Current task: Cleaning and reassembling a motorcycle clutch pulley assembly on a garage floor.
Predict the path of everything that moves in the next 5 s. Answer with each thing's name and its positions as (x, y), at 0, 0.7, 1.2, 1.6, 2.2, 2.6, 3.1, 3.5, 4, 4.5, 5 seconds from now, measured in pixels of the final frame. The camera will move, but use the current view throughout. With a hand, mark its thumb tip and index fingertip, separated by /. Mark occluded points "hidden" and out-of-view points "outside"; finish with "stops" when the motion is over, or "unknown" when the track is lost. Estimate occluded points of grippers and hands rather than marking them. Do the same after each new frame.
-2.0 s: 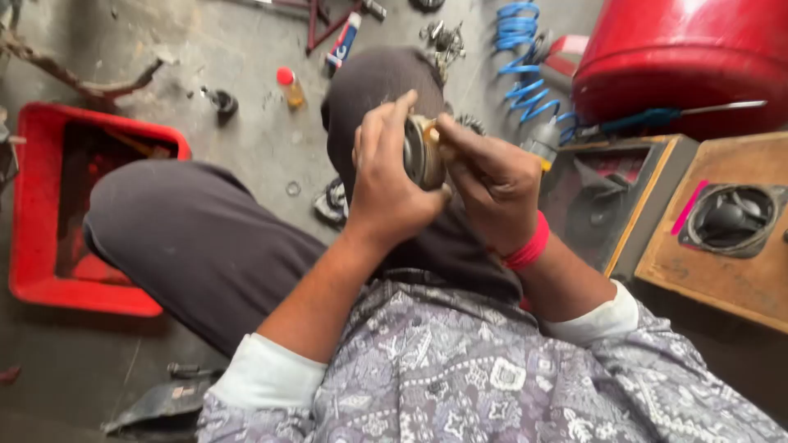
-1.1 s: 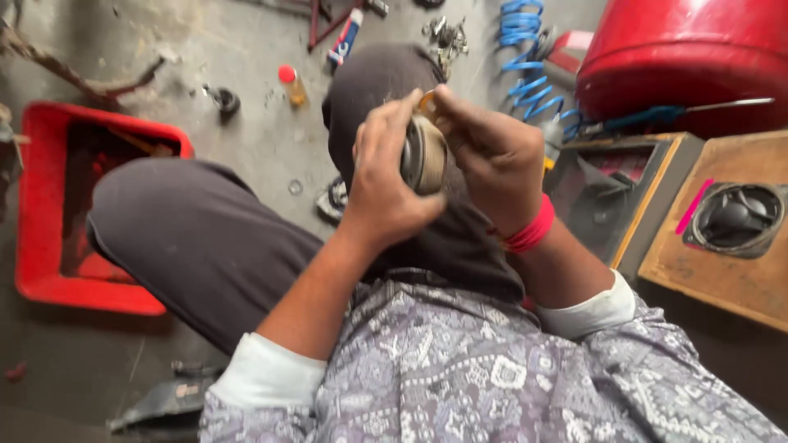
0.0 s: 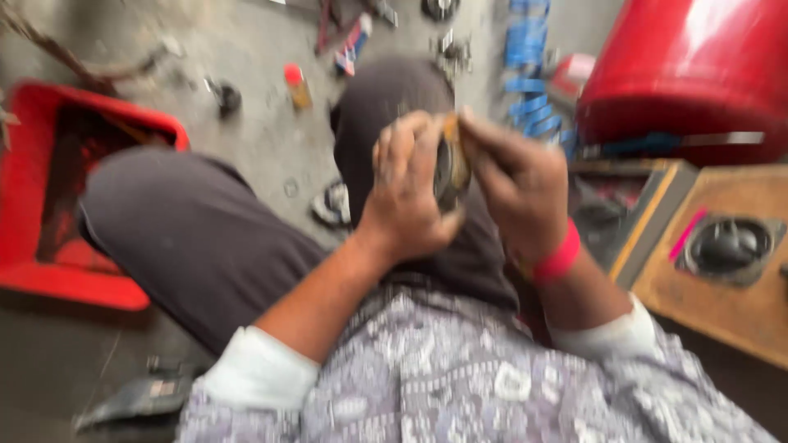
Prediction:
round clutch shoe assembly: (449, 165) (450, 173) (450, 173) (443, 172) (439, 169) (445, 164) (447, 165) (436, 166) (431, 138) (428, 157) (420, 153)
orange hacksaw blade: (451, 127) (456, 151) (456, 138) (449, 152) (442, 148) (452, 137) (449, 123) (447, 154) (479, 115) (446, 114) (444, 135)
left hand: (461, 204)/(444, 119) (464, 203)/(450, 124) (463, 194)/(447, 121) (459, 196)/(442, 119) (458, 193)/(435, 117) (458, 198)/(445, 113) (452, 205)/(440, 107) (444, 201)/(432, 102) (429, 174)/(419, 101) (429, 181)/(426, 107) (425, 178)/(421, 100)
right hand: (471, 155)/(469, 122) (475, 176)/(475, 141) (470, 164)/(472, 130) (466, 175)/(467, 142) (459, 172)/(459, 141) (468, 158)/(468, 126) (469, 143)/(464, 111) (473, 181)/(465, 142) (492, 127)/(487, 128) (462, 126)/(480, 136) (460, 146)/(476, 151)

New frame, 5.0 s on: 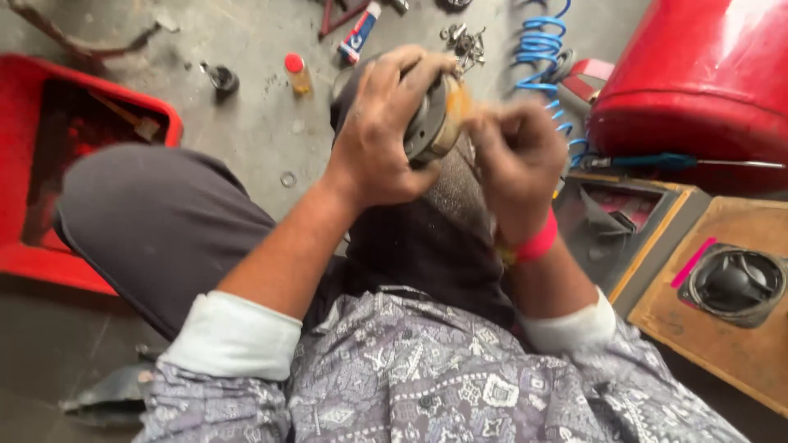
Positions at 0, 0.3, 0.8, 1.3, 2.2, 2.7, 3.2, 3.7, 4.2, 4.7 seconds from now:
round clutch shoe assembly: (435, 121) (432, 113) (433, 110) (433, 123) (429, 132) (436, 127) (434, 119) (434, 106) (440, 115) (437, 101)
orange hacksaw blade: (461, 106) (461, 93) (461, 113) (457, 84) (460, 94) (459, 77) (459, 112) (459, 115) (474, 89) (471, 77)
left hand: (435, 151)/(446, 60) (437, 147)/(438, 54) (439, 148)/(441, 36) (451, 161)/(433, 56) (431, 167)/(441, 60) (431, 159)/(440, 64) (434, 158)/(437, 47) (437, 150)/(434, 39) (448, 154)/(431, 54) (448, 139)/(421, 40)
right hand: (477, 120)/(493, 127) (479, 109)/(493, 131) (475, 125)/(490, 130) (479, 103)/(491, 119) (475, 111)/(488, 112) (476, 92)/(486, 88) (475, 127)/(491, 130) (469, 129)/(487, 138) (479, 110)/(493, 119) (476, 102)/(490, 110)

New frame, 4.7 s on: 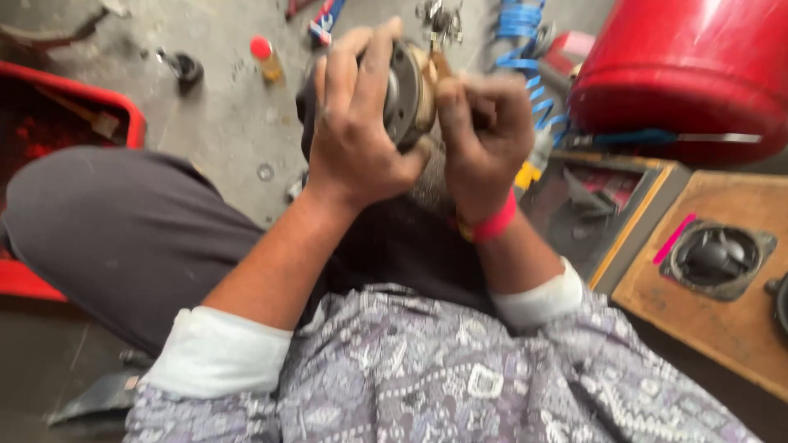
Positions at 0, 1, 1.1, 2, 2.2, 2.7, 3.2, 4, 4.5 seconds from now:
round clutch shoe assembly: (408, 94) (409, 75) (409, 81) (413, 110) (412, 106) (416, 120) (415, 87) (416, 76) (412, 92)
orange hacksaw blade: (441, 66) (423, 93) (434, 93) (445, 95) (447, 100) (439, 71) (449, 91) (444, 86) (444, 62)
left hand: (422, 131)/(384, 32) (428, 110)/(385, 8) (425, 123)/(392, 4) (420, 152)/(416, 35) (413, 145)/(418, 30) (427, 146)/(412, 50) (425, 129)/(400, 9) (424, 125)/outside (409, 133)/(414, 11)
right hand: (447, 92)/(463, 100) (439, 111)/(458, 112) (446, 101)/(459, 115) (458, 107)/(470, 119) (464, 115)/(476, 120) (453, 88)/(466, 86) (456, 102)/(476, 119) (454, 103)/(472, 99) (456, 78)/(469, 80)

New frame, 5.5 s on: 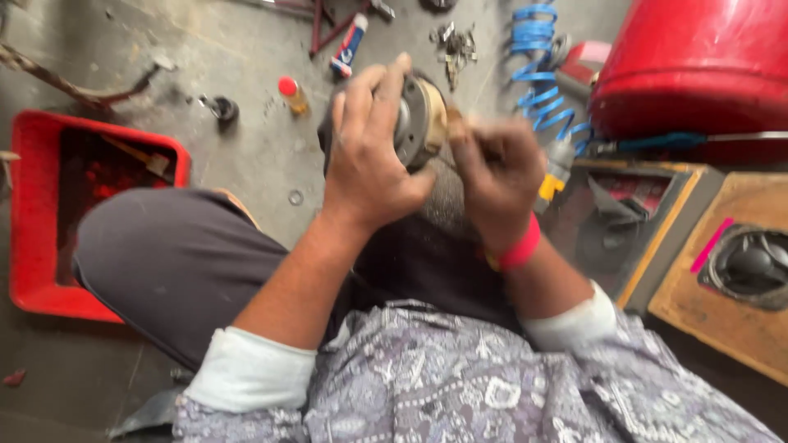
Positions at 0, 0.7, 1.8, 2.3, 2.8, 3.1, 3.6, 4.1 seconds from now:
round clutch shoe assembly: (420, 119) (418, 119) (368, 131) (250, 143) (287, 160) (303, 159) (314, 150) (317, 155)
orange hacksaw blade: (456, 122) (443, 111) (487, 92) hidden hidden hidden (499, 101) (499, 101)
blue air blow gun with coiled hose: (670, 141) (670, 141) (670, 141) (670, 141) (670, 141) (670, 141) (759, 87) (682, 111)
left hand: (427, 159)/(399, 58) (429, 157)/(393, 58) (384, 169)/(358, 70) (266, 140)/(255, 120) (311, 170)/(281, 120) (327, 174)/(296, 115) (322, 153)/(314, 113) (337, 158)/(317, 124)
right hand: (456, 132)/(475, 140) (449, 129)/(463, 120) (489, 99)/(496, 100) (495, 178)/(502, 170) (482, 235)/(479, 222) (485, 226)/(483, 211) (635, 99)/(674, 108) (643, 133)/(669, 137)

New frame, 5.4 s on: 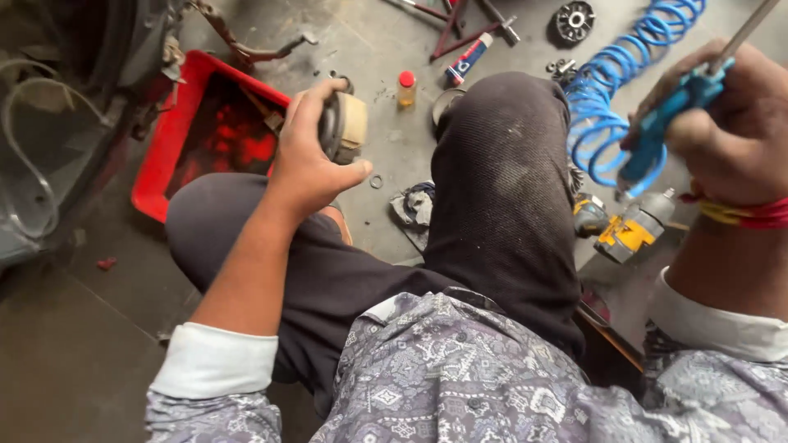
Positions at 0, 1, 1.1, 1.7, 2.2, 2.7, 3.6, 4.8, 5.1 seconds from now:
round clutch shoe assembly: (342, 127) (342, 139) (341, 137) (319, 157) (298, 165) (235, 167) (251, 174) (55, 315) (89, 365)
blue air blow gun with coiled hose: (683, 105) outside (759, 174) (528, 238) (327, 212) (285, 266) (248, 245) outside outside
left hand: (363, 163)/(339, 85) (350, 174)/(338, 98) (348, 176)/(337, 100) (325, 188)/(312, 116) (306, 200)/(296, 128) (194, 166)/(234, 112) (150, 152)/(242, 108) outside outside/(38, 326)
right hand: (662, 129)/(667, 90) outside (775, 185)/(779, 172) (545, 228)/(540, 190) (419, 210)/(409, 172) (400, 224)/(382, 182) (390, 210)/(375, 164) (208, 333)/(175, 296) (179, 348)/(159, 301)

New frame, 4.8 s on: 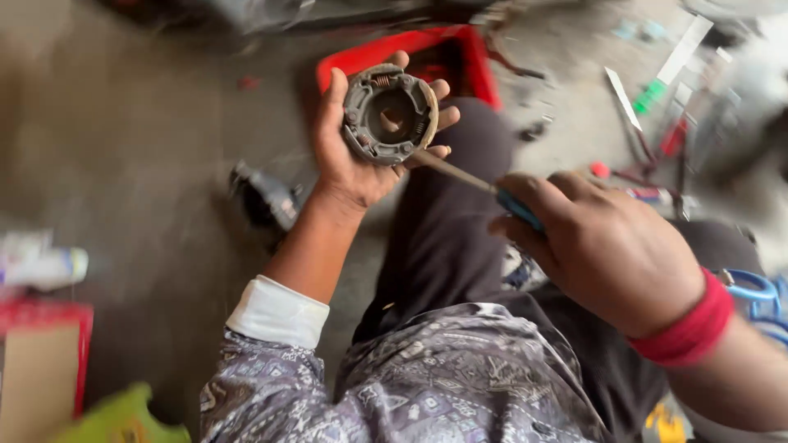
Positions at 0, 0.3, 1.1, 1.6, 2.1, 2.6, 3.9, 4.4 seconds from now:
round clutch shoe assembly: (389, 114) (339, 153) (332, 119) (353, 114) (354, 110) (364, 113) (334, 169) (339, 159)
blue air blow gun with coiled hose: (518, 209) (460, 193) (434, 158) (439, 119) (452, 123) (449, 147) (463, 169) (468, 173)
left hand: (330, 72)/(404, 57) (288, 117)/(349, 103) (284, 97)/(335, 81) (301, 84)/(355, 85) (304, 82)/(351, 78) (342, 107)/(365, 92) (301, 184)/(350, 121) (301, 165)/(349, 122)
right hand: (498, 239)/(503, 195) (437, 217)/(448, 174) (414, 181)/(426, 155) (414, 132)/(433, 107) (421, 146)/(440, 121) (429, 156)/(443, 133) (444, 181)/(448, 161) (446, 192)/(451, 168)

